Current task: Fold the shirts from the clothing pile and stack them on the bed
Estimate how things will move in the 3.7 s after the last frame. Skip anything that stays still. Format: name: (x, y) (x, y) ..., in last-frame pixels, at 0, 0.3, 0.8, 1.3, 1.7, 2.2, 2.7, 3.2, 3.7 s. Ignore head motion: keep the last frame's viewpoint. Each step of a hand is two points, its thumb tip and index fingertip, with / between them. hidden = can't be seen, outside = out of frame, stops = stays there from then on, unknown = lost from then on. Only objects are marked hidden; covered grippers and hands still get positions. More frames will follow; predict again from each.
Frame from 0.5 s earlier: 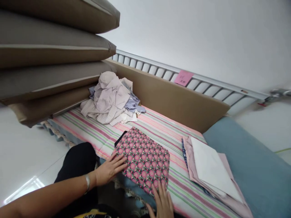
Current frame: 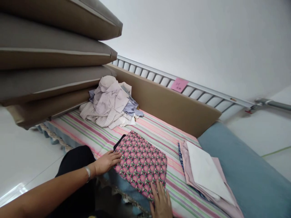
pink floral patterned shirt: (142, 162) (144, 160) (137, 144) (145, 159) (143, 157) stops
left hand: (114, 163)/(122, 161) (119, 151)/(126, 152) (143, 105)/(144, 108) (145, 137)/(146, 130) (124, 171)/(120, 169) (125, 174)/(125, 170) (127, 172)/(126, 172) unknown
right hand: (156, 199)/(152, 183) (162, 195)/(156, 183) (162, 165)/(160, 156) (166, 176)/(164, 177) (164, 173)/(164, 176) (165, 177)/(163, 175) (165, 179)/(164, 178) stops

